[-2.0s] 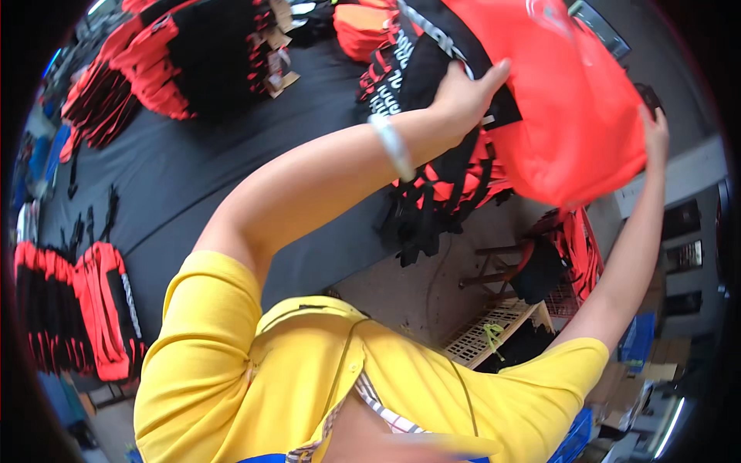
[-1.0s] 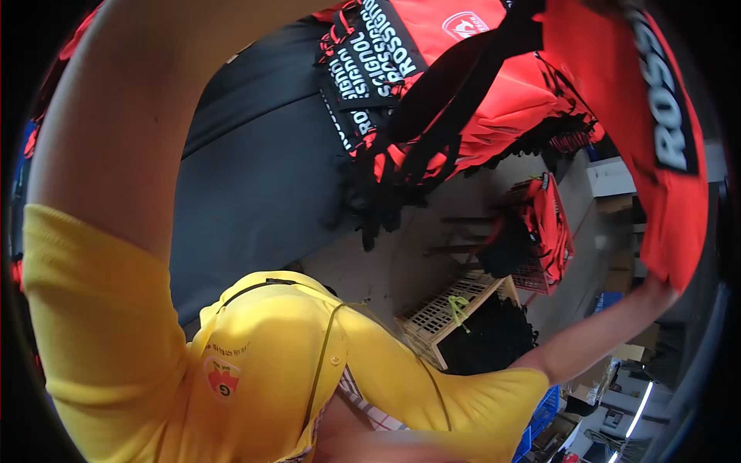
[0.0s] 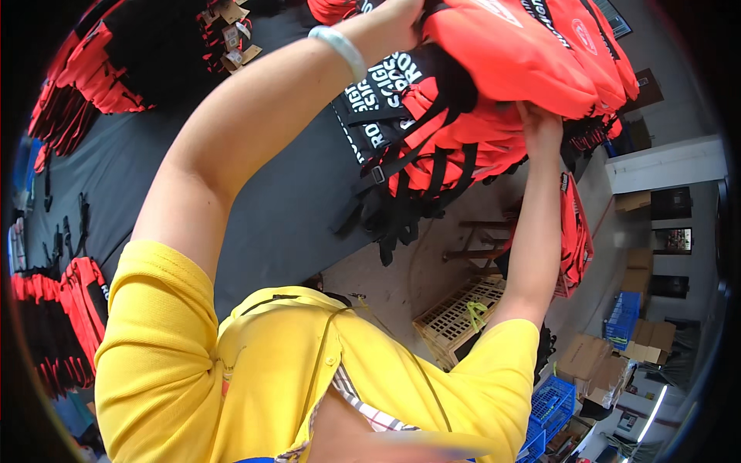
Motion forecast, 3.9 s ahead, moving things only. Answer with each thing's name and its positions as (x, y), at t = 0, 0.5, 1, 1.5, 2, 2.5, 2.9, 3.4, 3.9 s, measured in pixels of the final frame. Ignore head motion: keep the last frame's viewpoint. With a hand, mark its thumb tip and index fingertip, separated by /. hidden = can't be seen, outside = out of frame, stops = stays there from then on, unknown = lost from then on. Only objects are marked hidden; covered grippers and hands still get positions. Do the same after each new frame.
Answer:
red and black Rossignol backpack: (509, 52) (570, 16) (561, 23) (537, 34) (478, 30) (439, 15) stops
red and black Rossignol backpack: (86, 303) (86, 303) (86, 303) (86, 303) (86, 303) (86, 303) (86, 303) (87, 390) (83, 401)
left hand: outside outside outside outside (428, 57)/(373, 43) (279, 230)/(280, 226) (177, 331)/(176, 327) (125, 379)/(135, 385) (94, 381)/(96, 379)
right hand: (536, 86)/(531, 69) (452, 35)/(436, 41) (565, 92)/(560, 88) (477, 96)/(481, 83) (566, 95)/(576, 93) (514, 302)/(503, 259) outside/(318, 461) outside unknown

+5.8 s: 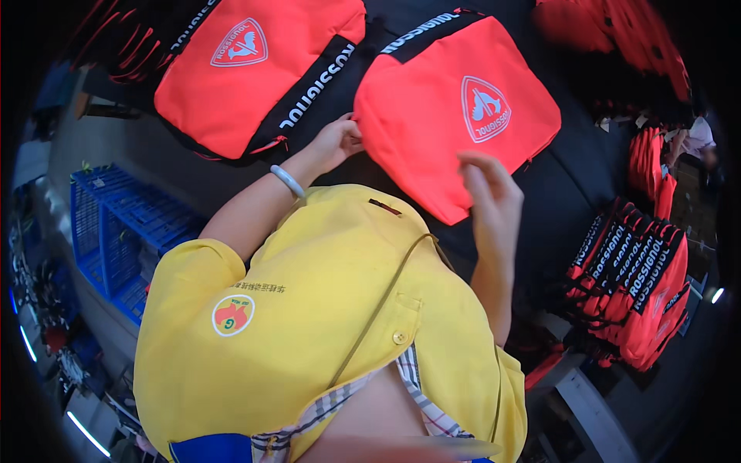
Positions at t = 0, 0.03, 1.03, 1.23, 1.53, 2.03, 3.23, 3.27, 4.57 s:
red and black Rossignol backpack: (457, 110) (463, 113) (468, 159) (466, 165) (470, 179) (500, 193) (342, 64) (350, 64) (394, 61)
left hand: (352, 133)/(361, 115) (363, 136)/(373, 116) (356, 146)/(344, 114) (325, 160)/(314, 158) (398, 130)/(417, 149) (439, 168)/(457, 182) (299, 131)/(326, 149) (307, 133)/(332, 152) (340, 115)/(369, 154)
right hand: (465, 169)/(463, 159) (456, 168)/(459, 156) (519, 222)/(535, 213) (478, 239)/(493, 233) (415, 245)/(425, 242) (428, 267)/(431, 254) (424, 268)/(431, 261) (430, 272)/(434, 261) (425, 155)/(457, 147)

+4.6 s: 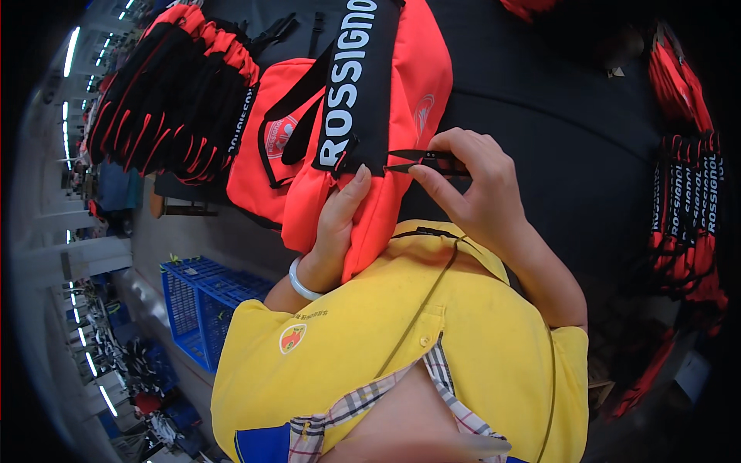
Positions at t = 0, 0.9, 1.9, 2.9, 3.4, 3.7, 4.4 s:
red and black Rossignol backpack: (373, 116) (402, 115) (404, 118) (407, 122) stops
black thread snips: (431, 162) (437, 201) (458, 188) (470, 191) (462, 188) (457, 185) (474, 180)
left hand: (356, 167)/(386, 187) (401, 174)/(431, 187) (404, 180)/(413, 167) (403, 181)/(417, 183) (408, 183)/(421, 184) (410, 181)/(421, 189) (405, 175)/(420, 181)
right hand: (415, 172)/(439, 156) (464, 148)/(432, 195) (439, 193)/(464, 187) (460, 199)/(488, 200) (464, 200)/(492, 203) (465, 200)/(492, 202) (450, 194)/(469, 169)

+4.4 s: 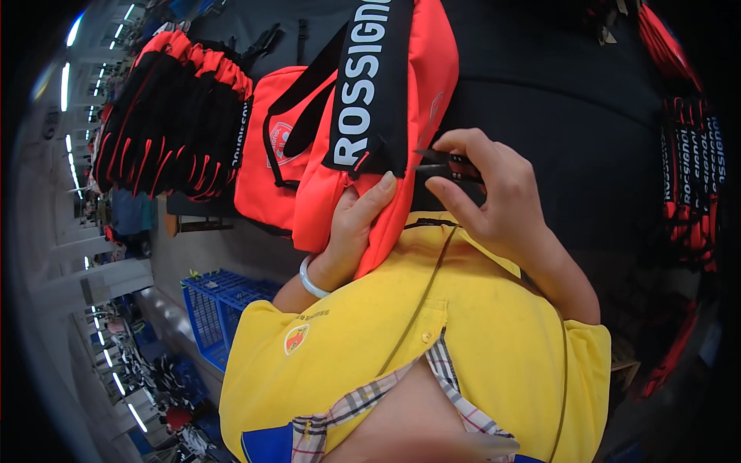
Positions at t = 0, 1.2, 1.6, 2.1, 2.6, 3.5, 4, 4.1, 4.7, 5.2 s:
red and black Rossignol backpack: (382, 116) (384, 118) (386, 115) (385, 120) (386, 116) (412, 117) (401, 111) (400, 110) (403, 113) (407, 114)
black thread snips: (452, 166) (491, 148) (452, 171) (449, 171) (484, 186) (525, 183) (473, 194) (470, 190) (463, 186) (464, 185)
left hand: (386, 170)/(402, 173) (388, 172)/(403, 177) (390, 172)/(405, 173) (391, 172)/(409, 174) (392, 171)/(406, 180) (424, 169)/(437, 187) (400, 161)/(422, 174) (398, 161)/(423, 176) (404, 161)/(426, 181) (412, 168)/(428, 182)
right hand: (429, 182)/(445, 155) (476, 152)/(480, 142) (438, 183)/(457, 160) (432, 182)/(449, 166) (455, 193)/(458, 155) (481, 177)/(494, 176) (462, 200)/(478, 182) (459, 196)/(476, 181) (460, 197)/(481, 190) (473, 197)/(486, 184)

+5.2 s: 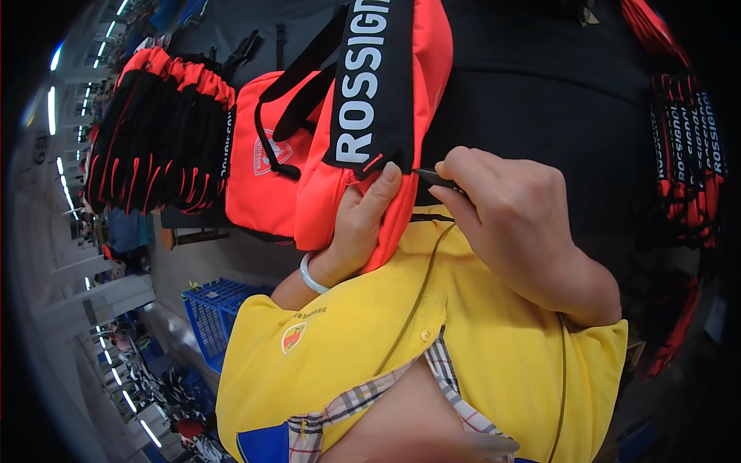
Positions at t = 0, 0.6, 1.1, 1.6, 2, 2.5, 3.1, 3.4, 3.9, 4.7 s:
black thread snips: (442, 182) (451, 174) (479, 171) (452, 181) (449, 180) (446, 179) (450, 180) (450, 180) (445, 176) (496, 163)
left hand: (389, 167)/(407, 180) (388, 165)/(404, 170) (390, 167)/(404, 179) (388, 168)/(406, 180) (388, 168)/(407, 179) (385, 171)/(407, 173) (368, 167)/(400, 167) (382, 168)/(404, 166) (387, 168)/(411, 177) (393, 168)/(411, 166)
right hand: (453, 193)/(464, 179) (427, 175)/(430, 156) (461, 177)/(481, 169) (442, 189)/(469, 180) (442, 188)/(468, 180) (441, 187)/(470, 187) (441, 190)/(474, 184) (441, 188)/(472, 182) (453, 184)/(477, 189) (459, 161)/(479, 152)

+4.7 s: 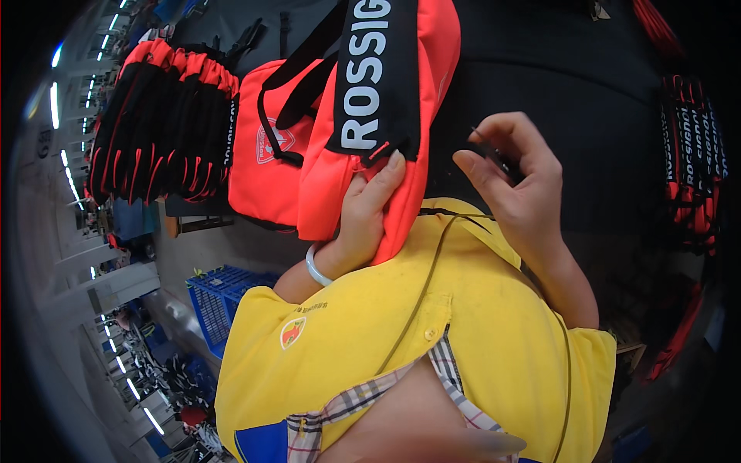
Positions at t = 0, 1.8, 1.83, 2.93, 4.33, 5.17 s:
black thread snips: (498, 156) (449, 180) (446, 180) (450, 170) (445, 169) (483, 164)
left hand: (391, 159)/(410, 157) (363, 151)/(408, 169) (366, 149)/(410, 168) (370, 161)/(398, 161) (360, 161)/(389, 157) (368, 155)/(399, 163)
right hand: (459, 153)/(480, 145) (425, 161)/(429, 151) (425, 161)/(429, 151) (443, 177)/(465, 167) (443, 178)/(467, 172) (436, 161)/(444, 134)

